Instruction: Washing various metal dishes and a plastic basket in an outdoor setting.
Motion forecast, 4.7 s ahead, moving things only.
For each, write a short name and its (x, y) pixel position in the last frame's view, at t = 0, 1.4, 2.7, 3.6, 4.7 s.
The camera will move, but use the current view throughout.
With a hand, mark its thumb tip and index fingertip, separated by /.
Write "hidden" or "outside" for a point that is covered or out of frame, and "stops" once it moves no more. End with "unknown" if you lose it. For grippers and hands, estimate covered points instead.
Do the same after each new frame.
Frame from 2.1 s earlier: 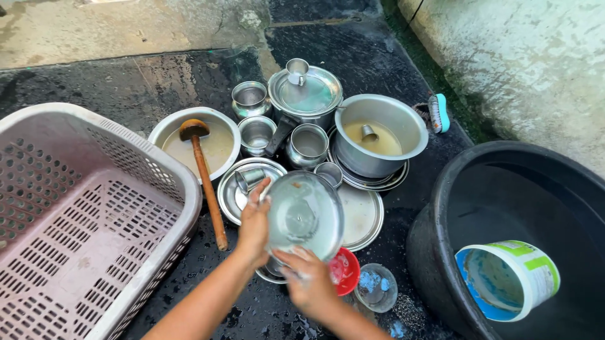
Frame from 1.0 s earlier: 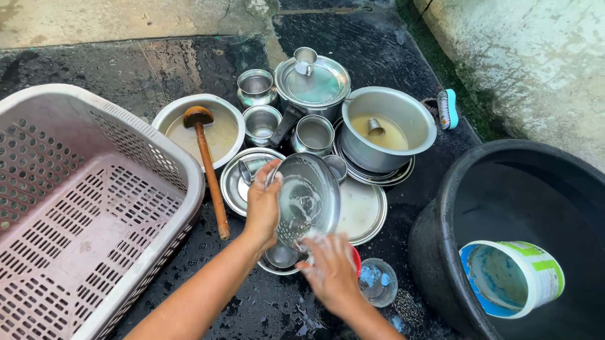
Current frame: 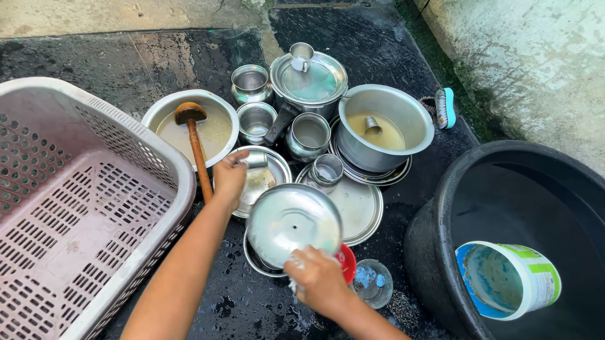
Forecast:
round steel lid: (294, 227) (257, 184) stops
small steel cup with handle: (253, 160) hidden (309, 234) (312, 199) (305, 208)
soapy scrub pad: (296, 269) hidden (333, 202) hidden hidden
left hand: (247, 163)/(249, 154) (304, 176)/(322, 192) (320, 204)/(310, 214) (314, 181)/(313, 189) (307, 186)/(306, 194)
right hand: (300, 278)/(291, 269) (302, 215)/(306, 186) (322, 199)/(321, 200) (321, 208)/(294, 200) (280, 240)/(291, 207)

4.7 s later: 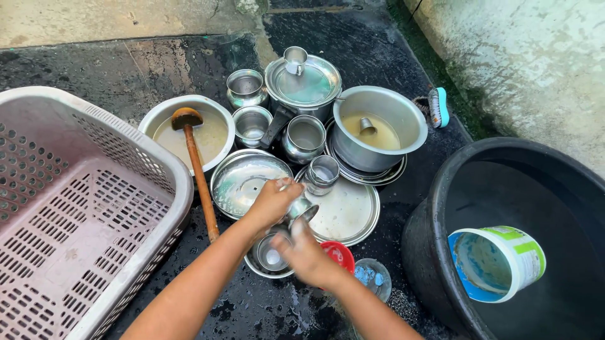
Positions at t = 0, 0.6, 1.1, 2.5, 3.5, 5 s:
small steel cup with handle: (301, 208) (305, 207) (295, 229) (321, 201) (340, 235) (358, 255)
white and green plastic tub: (497, 263) (497, 263) (497, 263) (497, 263) (497, 263) (511, 246)
soapy scrub pad: hidden (309, 218) (309, 243) hidden hidden outside
clear bowl with blue soap: (372, 280) (372, 280) (372, 280) hidden (374, 284) outside
left hand: (303, 186)/(302, 194) (306, 194)/(304, 199) (299, 206)/(300, 214) (321, 220)/(321, 216) (335, 252)/(335, 244) (359, 237)/(354, 247)
right hand: (276, 240)/(288, 208) (299, 211)/(291, 214) (298, 258)/(294, 245) (337, 187)/(326, 193) (362, 272)/(372, 255) (497, 270)/(498, 239)

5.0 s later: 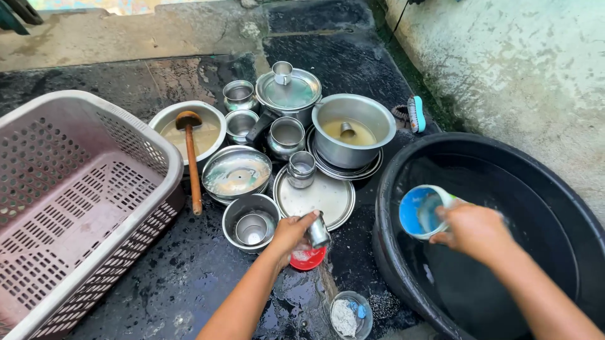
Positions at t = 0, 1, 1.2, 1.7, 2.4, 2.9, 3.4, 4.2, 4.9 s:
small steel cup with handle: (317, 230) (353, 208) (352, 203) (341, 208) (318, 205) (323, 210) (304, 198) (321, 193) (335, 198)
white and green plastic tub: (435, 212) (414, 196) (415, 199) (413, 198) (441, 217) (518, 208) stops
left hand: (317, 214)/(315, 225) (356, 216)/(348, 210) (356, 206)/(350, 203) (352, 217)/(345, 217) (328, 221)/(316, 218) (319, 190)/(321, 195) (301, 186)/(312, 195) (324, 182)/(317, 208) (336, 176)/(329, 184)
right hand: (435, 242)/(436, 214) (405, 230)/(402, 199) (405, 232)/(402, 201) (392, 231)/(389, 203) (401, 199)/(406, 192) (327, 185)/(312, 192) (308, 200)/(305, 180) (314, 203)/(325, 181) (420, 178)/(409, 180)

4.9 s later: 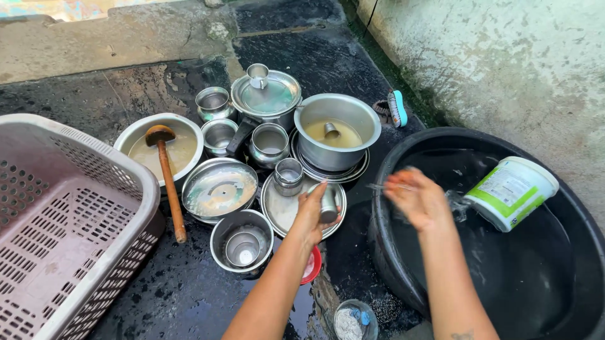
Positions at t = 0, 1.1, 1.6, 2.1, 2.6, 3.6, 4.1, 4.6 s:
small steel cup with handle: (326, 204) (326, 201) (323, 194) (325, 194) (253, 208) (107, 235) hidden hidden
tall steel tumbler: (244, 248) (244, 248) (244, 248) (244, 248) (244, 248) (244, 248) (238, 235) (309, 217)
left hand: (325, 181)/(318, 188) (335, 200)/(312, 178) (334, 199)/(316, 179) (335, 209)/(321, 178) (172, 173)/(171, 145) (189, 203)/(183, 191) (247, 249)/(244, 247) (308, 207)/(298, 212)
right hand: (407, 174)/(396, 177) (333, 186)/(324, 188) (440, 181)/(434, 180) (346, 178)/(343, 177) (362, 181)/(374, 155) (359, 192)/(369, 168) (378, 183)/(387, 167) (410, 181)/(403, 183)

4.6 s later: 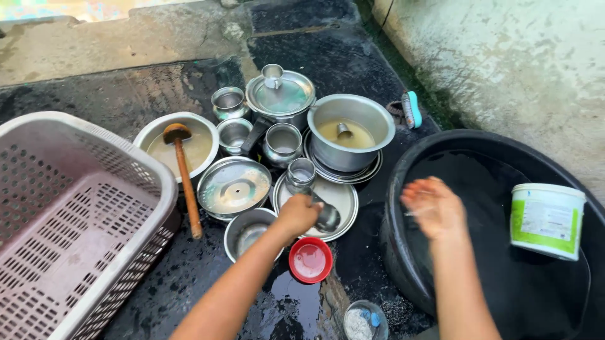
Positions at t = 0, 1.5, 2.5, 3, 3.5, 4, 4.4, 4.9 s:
tall steel tumbler: (322, 214) (341, 218) (327, 189) (323, 201) (324, 206) (326, 185) (339, 206) (344, 202)
left hand: (323, 204)/(312, 209) (292, 178)/(318, 194) (324, 187)/(346, 192) (294, 186)/(322, 181) (279, 190)/(323, 198) (353, 198)/(346, 188) (329, 225)/(331, 228) (333, 215)/(338, 212)
right hand: (429, 182)/(420, 183) (316, 218)/(311, 184) (333, 188)/(348, 174) (340, 187)/(341, 176) (306, 225)/(304, 205) (382, 174)/(373, 174) (469, 194)/(454, 194) (465, 192)/(458, 191)

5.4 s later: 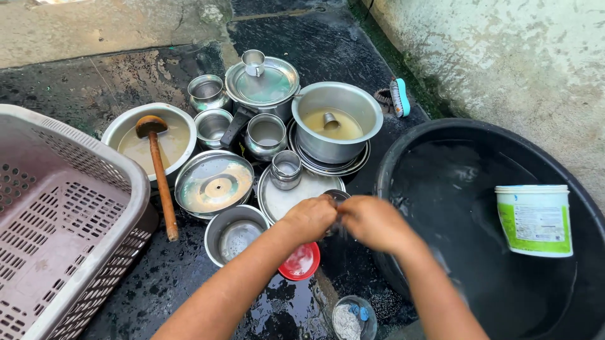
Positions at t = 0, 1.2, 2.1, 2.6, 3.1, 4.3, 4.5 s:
tall steel tumbler: (333, 207) (309, 202) (323, 199) (322, 201) (317, 209) (223, 159) (119, 142)
left hand: (321, 225)/(327, 219) (303, 188)/(292, 186) (300, 185)/(312, 196) (300, 187)/(308, 189) (299, 193)/(304, 197) (235, 155)/(203, 134) (126, 134)/(80, 125)
right hand: (347, 216)/(343, 210) (327, 215)/(326, 193) (393, 167)/(378, 168) (404, 168)/(389, 176) (304, 224)/(298, 217) (365, 164)/(381, 138) (365, 174)/(390, 139)

